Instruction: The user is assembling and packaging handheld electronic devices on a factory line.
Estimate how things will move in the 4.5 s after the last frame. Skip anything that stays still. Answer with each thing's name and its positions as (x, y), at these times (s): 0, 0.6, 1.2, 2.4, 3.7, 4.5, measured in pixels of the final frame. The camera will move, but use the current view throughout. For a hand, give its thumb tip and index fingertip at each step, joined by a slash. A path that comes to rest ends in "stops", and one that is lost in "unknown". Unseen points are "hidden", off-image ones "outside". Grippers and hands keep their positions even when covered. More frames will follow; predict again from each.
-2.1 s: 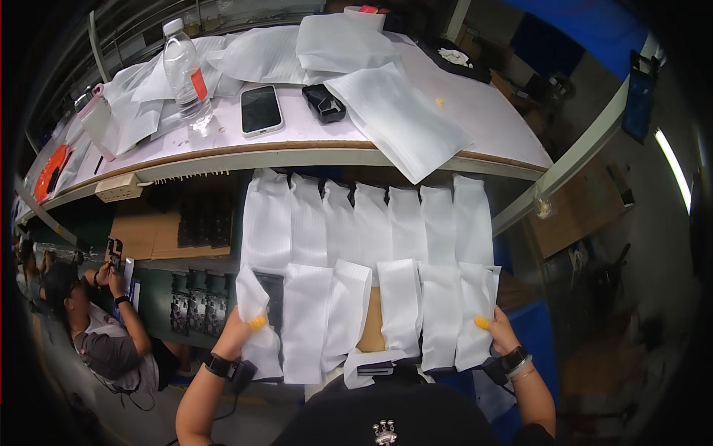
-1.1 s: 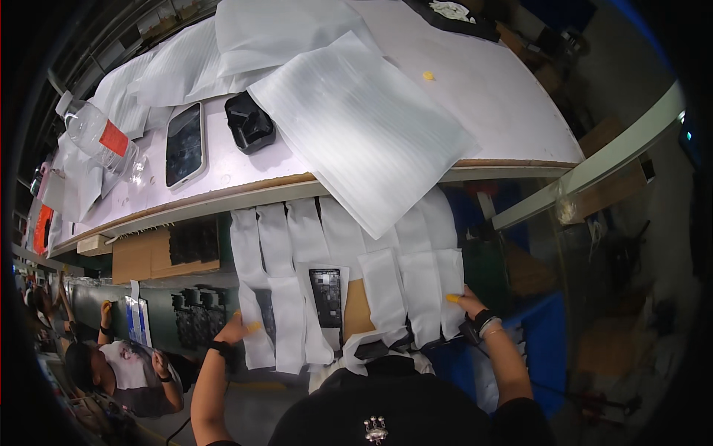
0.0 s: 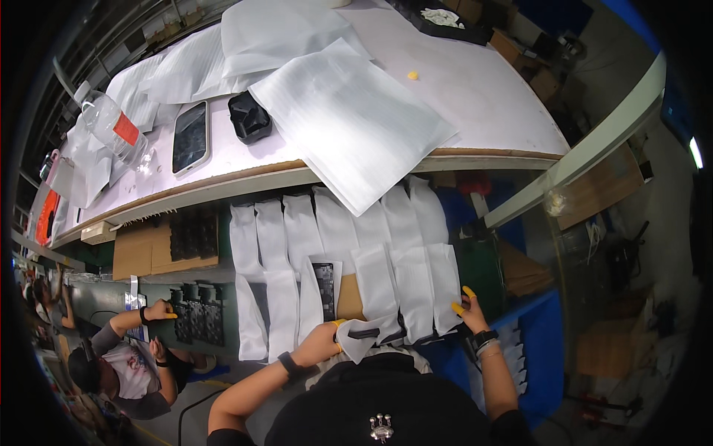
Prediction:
foam-wrapped black housing: (365, 336) (353, 319) (355, 322) (338, 334) (379, 369) (347, 282)
left hand: (353, 345)/(356, 329) (342, 309)/(345, 298) (345, 313)/(346, 297) (312, 272)/(317, 269) (316, 272)/(322, 268) (310, 257)/(315, 238)
right hand: (453, 306)/(464, 288) (410, 312)/(412, 296) (364, 317)/(365, 297) (359, 332)/(354, 321) (395, 375)/(384, 365) (355, 267)/(365, 251)

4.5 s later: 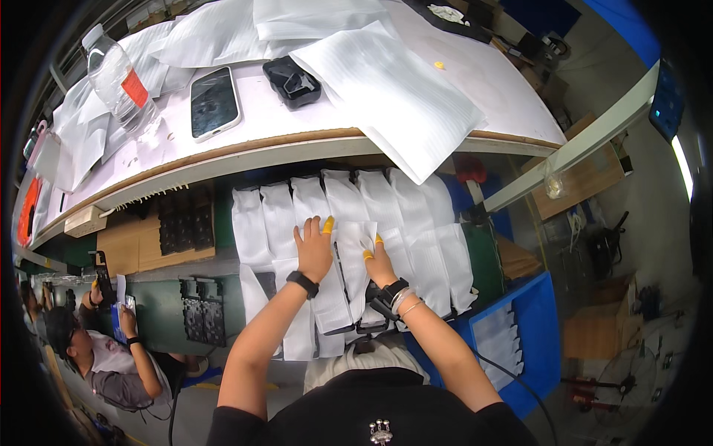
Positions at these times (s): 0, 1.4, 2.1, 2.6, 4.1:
left hand: (323, 241)/(329, 221) (469, 354)/(469, 347) (461, 352)/(457, 344) (444, 321)/(435, 310) (432, 315)/(428, 296)
right hand: (366, 252)/(374, 236) (448, 422)/(447, 418) (459, 408)/(456, 409) (454, 402)/(455, 408) (466, 398)/(462, 407)

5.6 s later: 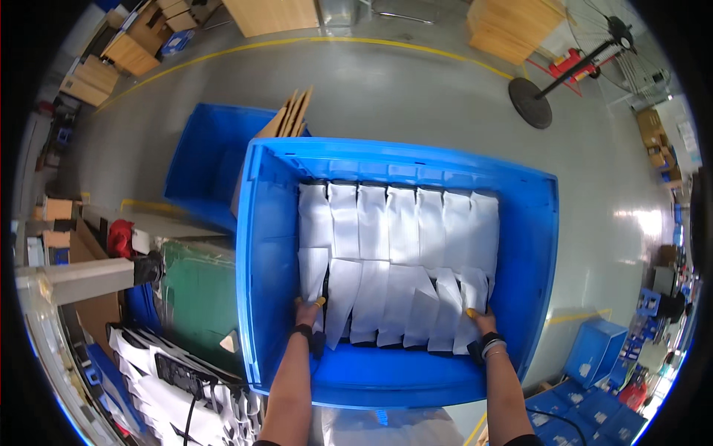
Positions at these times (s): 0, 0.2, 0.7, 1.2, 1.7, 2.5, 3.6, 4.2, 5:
tray of foam-wrapped housings: (396, 265) (398, 266) (398, 267) (402, 268) (407, 275) (411, 272) (414, 281) (371, 313) (193, 426)
left hand: (324, 299)/(300, 297) (326, 298)/(302, 296) (322, 300)/(305, 290) (308, 309)/(301, 298) (300, 310)/(297, 294) (294, 309)/(295, 297) (293, 333)/(287, 313) (257, 390)/(251, 368) outside
right hand: (468, 310)/(485, 304) (472, 313)/(487, 305) (470, 307)/(487, 302) (474, 316)/(487, 308) (488, 322)/(493, 311) (490, 325)/(500, 315) (507, 332)/(511, 319) (487, 286)/(486, 246) (225, 417)/(218, 393)

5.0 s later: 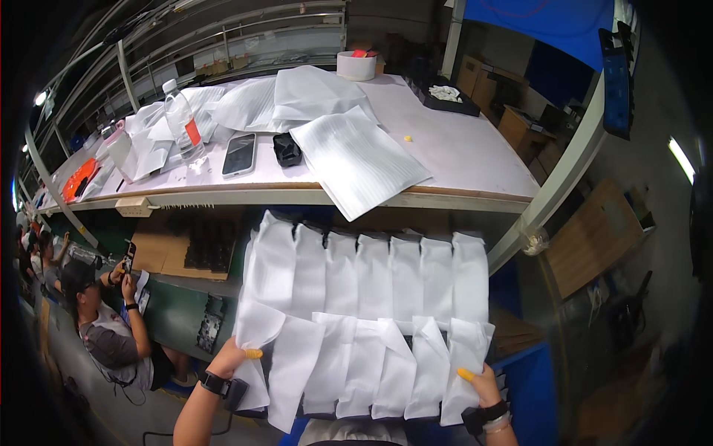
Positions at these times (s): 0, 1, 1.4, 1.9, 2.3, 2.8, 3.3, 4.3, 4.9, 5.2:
tray of foam-wrapped housings: (365, 320) (340, 300) stops
black plastic device housing: hidden (442, 303) (447, 322) (452, 346) (456, 365) (506, 336) (403, 327) (116, 284) (126, 239) (144, 231)
white foam sleeve: hidden (446, 346) (430, 338) (428, 333) (461, 334) (520, 342) (426, 314) (241, 320) (255, 330) (246, 336)
left hand: (259, 356)/(260, 341) (249, 298)/(253, 293) (231, 318)/(232, 312) (216, 331)/(217, 327) (204, 365)/(204, 363) (223, 407)/(220, 402) (319, 350)/(321, 333) (141, 322)/(147, 311) (150, 269)/(161, 258) (166, 249)/(175, 248)
right hand: (460, 372)/(465, 362) (474, 346)/(473, 351) (435, 346)/(458, 339) (437, 339)/(442, 337) (471, 334)/(475, 337) (510, 332)/(500, 330) (413, 333)/(411, 317) (246, 335)/(250, 331) (259, 337)/(265, 329) (261, 340)/(264, 333)

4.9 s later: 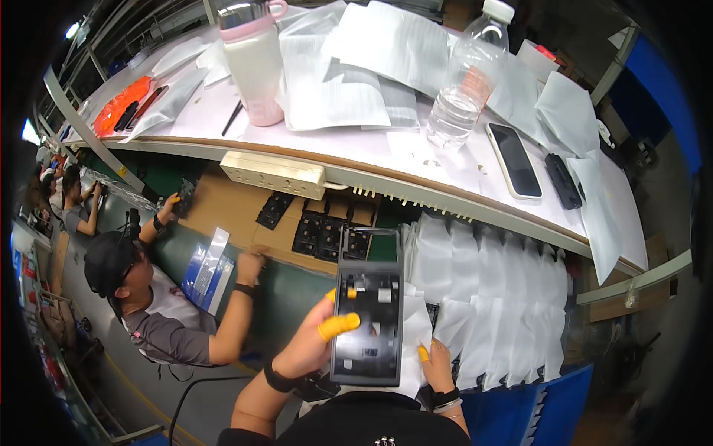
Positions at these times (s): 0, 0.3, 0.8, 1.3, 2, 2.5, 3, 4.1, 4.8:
black plastic device housing: (369, 310) (374, 272) (286, 238) (272, 266) (266, 276) stops
white foam sleeve: (413, 340) (398, 345) (452, 338) (479, 361) (430, 361) (439, 348) (427, 346) (426, 372) (431, 359)
black plastic device housing: hidden hidden (340, 318) (340, 318) (336, 304) (311, 319) (297, 311) (306, 295) (286, 298)
white foam sleeve: (368, 329) (368, 329) (368, 329) (368, 329) (368, 329) (368, 329) (368, 329) (368, 329) (390, 329)
left hand: (355, 318)/(361, 290) (355, 264)/(369, 262) (292, 268)/(287, 256) (283, 286)/(270, 272) (337, 338)/(329, 312) (280, 336)/(330, 351) (271, 316)/(321, 334) (306, 329)/(297, 302) (389, 340)/(383, 316)
right hand: (420, 349)/(424, 339) (419, 351)/(420, 342) (461, 346)/(474, 336) (480, 377)/(502, 369) (437, 379)/(452, 368) (443, 366)/(443, 359) (445, 365)/(456, 352) (447, 379)/(458, 360) (452, 379)/(460, 366)

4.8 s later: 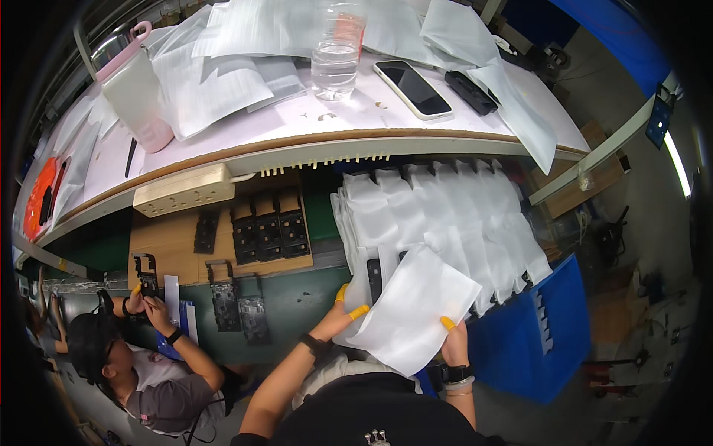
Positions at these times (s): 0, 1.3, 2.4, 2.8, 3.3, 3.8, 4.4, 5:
white foam sleeve: (414, 310) (414, 320) (423, 292) (403, 288) (378, 271) (381, 258) (434, 283) (432, 273)
black plastic device housing: (375, 281) (476, 299) (491, 297) (436, 282) (459, 304) (472, 314) (595, 381) (536, 367)
white foam sleeve: (356, 295) (386, 268) (427, 301) (376, 281) (421, 298) (416, 300) (435, 287) (433, 272)
left hand: (366, 309)/(350, 288) (391, 290)/(396, 283) (403, 277)/(415, 281) (368, 269)/(378, 273) (410, 289)/(410, 276) (401, 298)/(428, 287) (426, 341)/(437, 295) (372, 277)/(441, 274)
right hand: (444, 320)/(445, 305) (414, 302)/(408, 292) (433, 291)/(426, 285) (432, 293)/(425, 286) (433, 299)/(425, 292) (428, 301)/(423, 294) (446, 301)/(458, 281) (436, 301)/(435, 291)

